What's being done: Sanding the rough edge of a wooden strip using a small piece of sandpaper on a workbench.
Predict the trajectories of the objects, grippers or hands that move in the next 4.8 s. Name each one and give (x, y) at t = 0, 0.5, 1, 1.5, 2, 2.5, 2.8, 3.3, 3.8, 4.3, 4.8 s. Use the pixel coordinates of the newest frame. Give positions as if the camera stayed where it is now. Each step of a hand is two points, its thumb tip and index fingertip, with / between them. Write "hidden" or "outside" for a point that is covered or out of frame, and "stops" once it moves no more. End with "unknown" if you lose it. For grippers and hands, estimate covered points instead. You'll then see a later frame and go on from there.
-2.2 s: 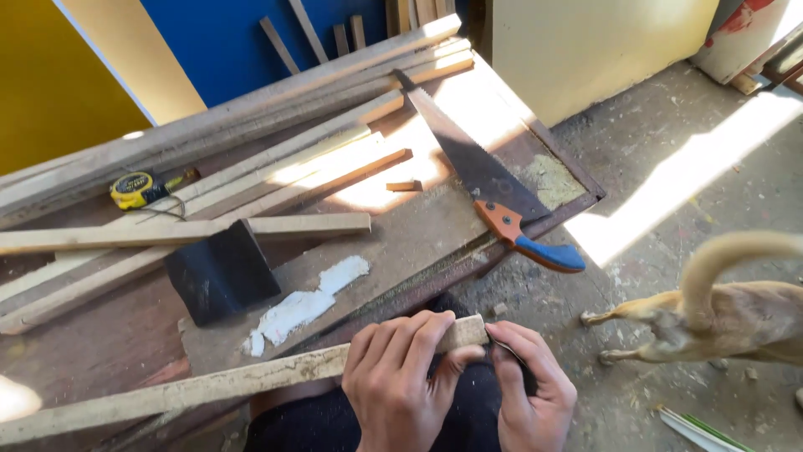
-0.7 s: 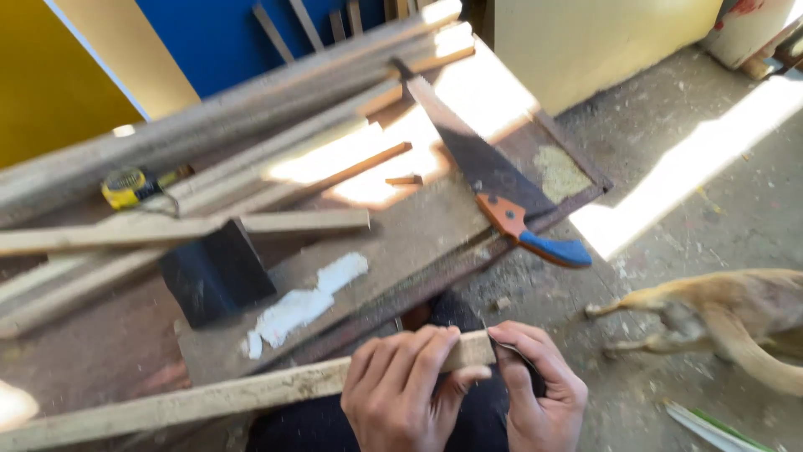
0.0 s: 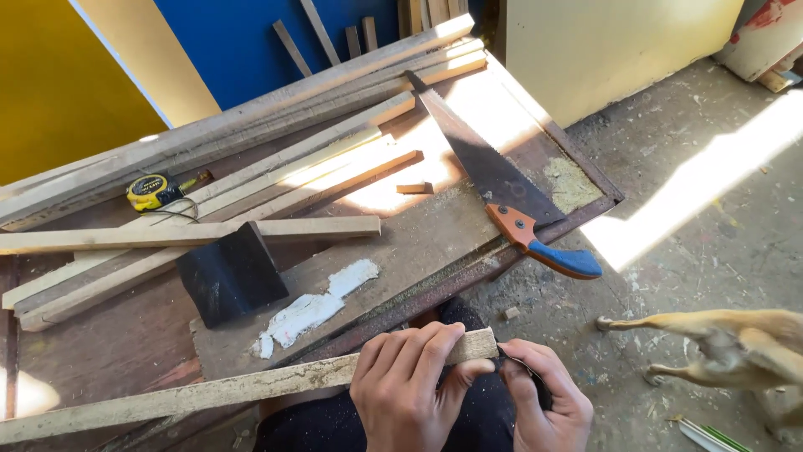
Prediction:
long rough wooden strip: (242, 389) (244, 391) (250, 389) (250, 387) (249, 380) (254, 378) (273, 376) (257, 371) (248, 380) stops
small folded piece of sandpaper: (532, 377) (527, 378) (497, 427) (538, 397) (500, 389) (494, 388) (489, 367) (483, 361) (524, 382) (510, 378) (535, 390)
left hand: (491, 360)/(460, 330) (482, 376)/(450, 346) (479, 373)/(448, 343) (477, 375)/(443, 344) (478, 366)/(444, 337) (476, 356)/(447, 332) (479, 359)/(449, 337) (477, 355)/(449, 335) (478, 360)/(447, 340) (477, 356)/(452, 338) (482, 364)/(451, 340)
right hand: (513, 366)/(504, 357) (506, 383)/(491, 339) (466, 423)/(482, 347) (515, 390)/(497, 359) (496, 381)/(483, 353) (494, 396)/(487, 363) (495, 375)/(483, 345) (501, 375)/(480, 353) (499, 361)/(485, 348) (500, 370)/(485, 356) (504, 362)/(494, 341)

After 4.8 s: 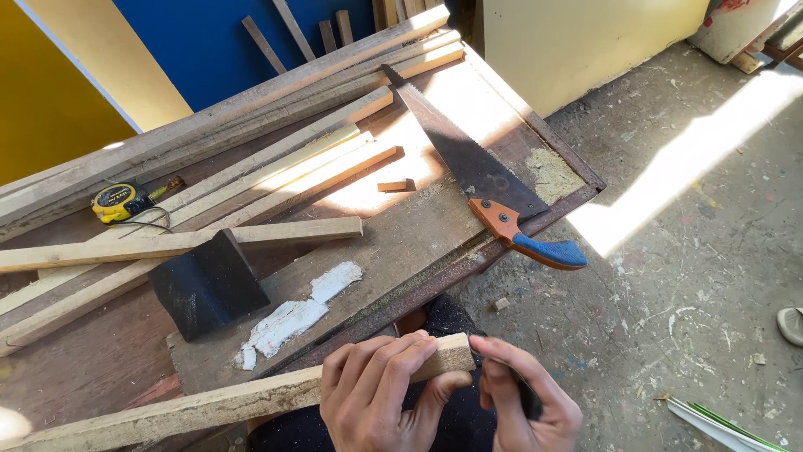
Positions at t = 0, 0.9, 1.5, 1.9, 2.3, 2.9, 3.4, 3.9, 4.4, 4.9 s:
long rough wooden strip: (220, 406) (224, 405) (244, 404) (253, 406) (252, 404) (243, 404) (242, 403) (236, 407) stops
small folded piece of sandpaper: (523, 390) (506, 398) (510, 407) (517, 409) (518, 400) (512, 389) (513, 382) (508, 383) (510, 390) (512, 414)
left hand: (466, 370)/(435, 346) (468, 368)/(438, 346) (474, 369)/(442, 346) (480, 375)/(446, 348) (481, 375)/(449, 347) (478, 369)/(446, 345) (478, 361)/(445, 344) (476, 373)/(443, 345) (475, 369)/(443, 349) (477, 381)/(448, 352)
right hand: (491, 364)/(480, 342) (490, 374)/(478, 359) (495, 379)/(482, 365) (499, 375)/(489, 361) (496, 371)/(489, 358) (497, 371)/(489, 360) (499, 365)/(488, 352) (490, 361)/(483, 351) (490, 370)/(486, 357) (496, 386)/(494, 369)

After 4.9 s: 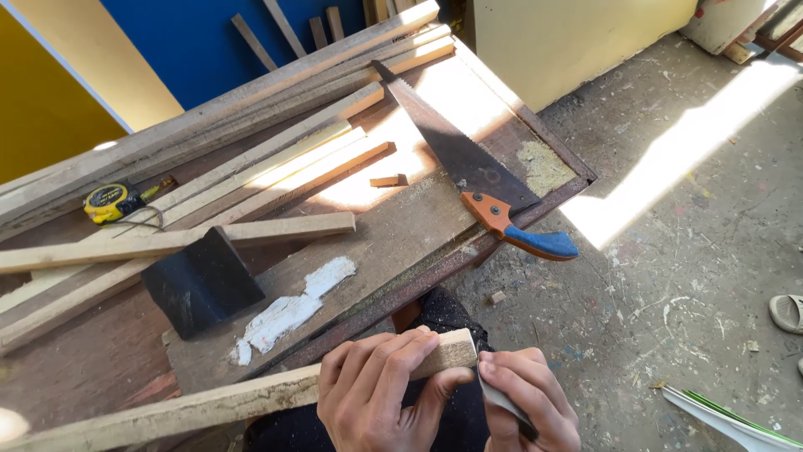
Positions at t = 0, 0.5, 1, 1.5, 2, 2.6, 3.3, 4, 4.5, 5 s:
long rough wooden strip: (223, 402) (229, 403) (234, 410) (237, 420) (238, 399) (236, 400) (239, 398) (231, 408) (233, 416) (237, 404)
small folded piece of sandpaper: (502, 401) (513, 391) (511, 380) (512, 388) (506, 370) (508, 394) (506, 380) (506, 381) (513, 401) (513, 394)
left hand: (465, 367)/(437, 340) (475, 372)/(443, 345) (473, 370)/(443, 346) (474, 386)/(443, 356) (473, 382)/(440, 351) (471, 370)/(438, 346) (469, 362)/(437, 342) (468, 365)/(440, 345) (473, 375)/(442, 355) (473, 369)/(443, 349)

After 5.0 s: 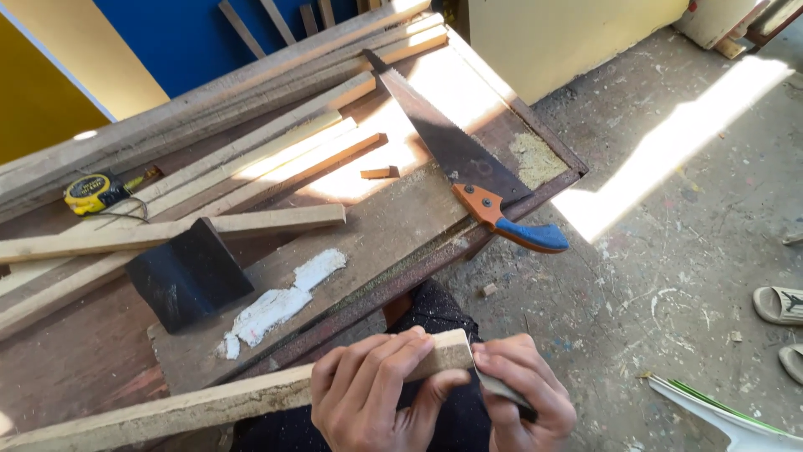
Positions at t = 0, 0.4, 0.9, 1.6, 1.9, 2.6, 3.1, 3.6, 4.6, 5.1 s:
long rough wooden strip: (221, 403) (226, 407) (227, 395) (226, 399) (225, 393) (220, 390) (235, 387) (236, 382) (259, 388) (274, 384)
small folded piece of sandpaper: (503, 390) (502, 389) (503, 372) (502, 365) (503, 363) (496, 341) (500, 348) (504, 347) (500, 351) (505, 375)
left hand: (462, 367)/(433, 346) (462, 366)/(431, 344) (456, 363)/(430, 341) (460, 362)/(430, 340) (461, 354)/(434, 335) (459, 346)/(428, 325) (462, 342)/(429, 322) (463, 342)/(433, 322) (471, 355)/(440, 321) (468, 354)/(439, 321)
right hand: (485, 375)/(477, 358) (483, 362)/(476, 347) (482, 356)/(470, 342) (485, 354)/(471, 336) (490, 350)/(473, 338) (481, 327)/(461, 323) (482, 327)/(463, 326) (485, 330)/(468, 328) (490, 339)/(488, 322) (491, 343)/(479, 332)

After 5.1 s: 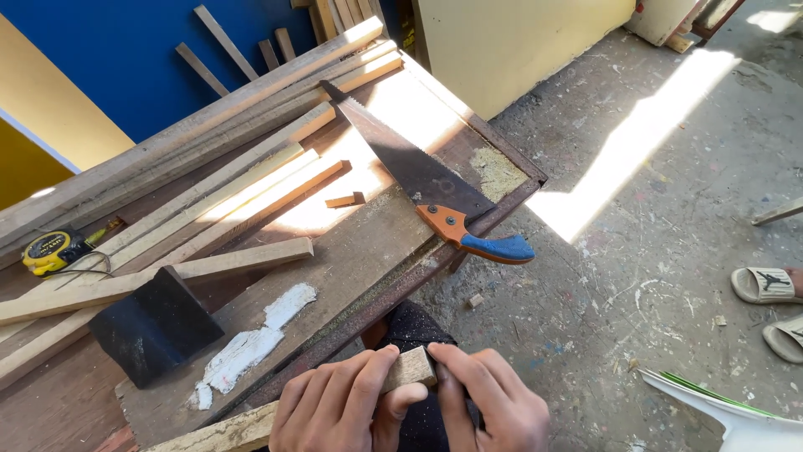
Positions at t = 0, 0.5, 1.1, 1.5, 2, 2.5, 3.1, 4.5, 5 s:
long rough wooden strip: (220, 437) (218, 436) (221, 442) (234, 439) (222, 428) (226, 433) (202, 422) (238, 438) (202, 449)
small folded piece of sandpaper: (462, 395) (477, 375) (463, 412) (486, 411) (476, 354) (472, 389) (454, 390) hidden hidden
left hand: (420, 380)/(393, 348) (422, 373)/(396, 344) (429, 389)/(396, 355) (449, 382)/(421, 348) (431, 361)/(408, 337) (435, 373)/(411, 343) (417, 346)/(392, 319) (435, 380)/(440, 372) (443, 374)/(437, 363)
right hand: (447, 365)/(434, 355) (448, 359)/(444, 354) (455, 384)/(436, 360) (481, 390)/(466, 354) (483, 349)/(471, 333) (455, 366)/(444, 348) (467, 397)/(445, 393) unknown

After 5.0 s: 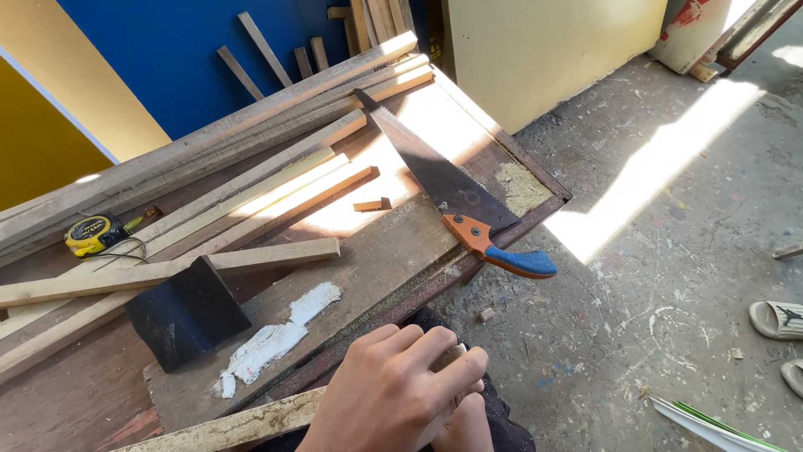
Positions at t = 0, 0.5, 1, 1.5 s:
long rough wooden strip: (245, 426) (235, 420) (185, 374) (184, 376)
left hand: (477, 374)/(473, 362) (474, 352)/(463, 348) (416, 279)/(412, 265) (344, 264)/(348, 251)

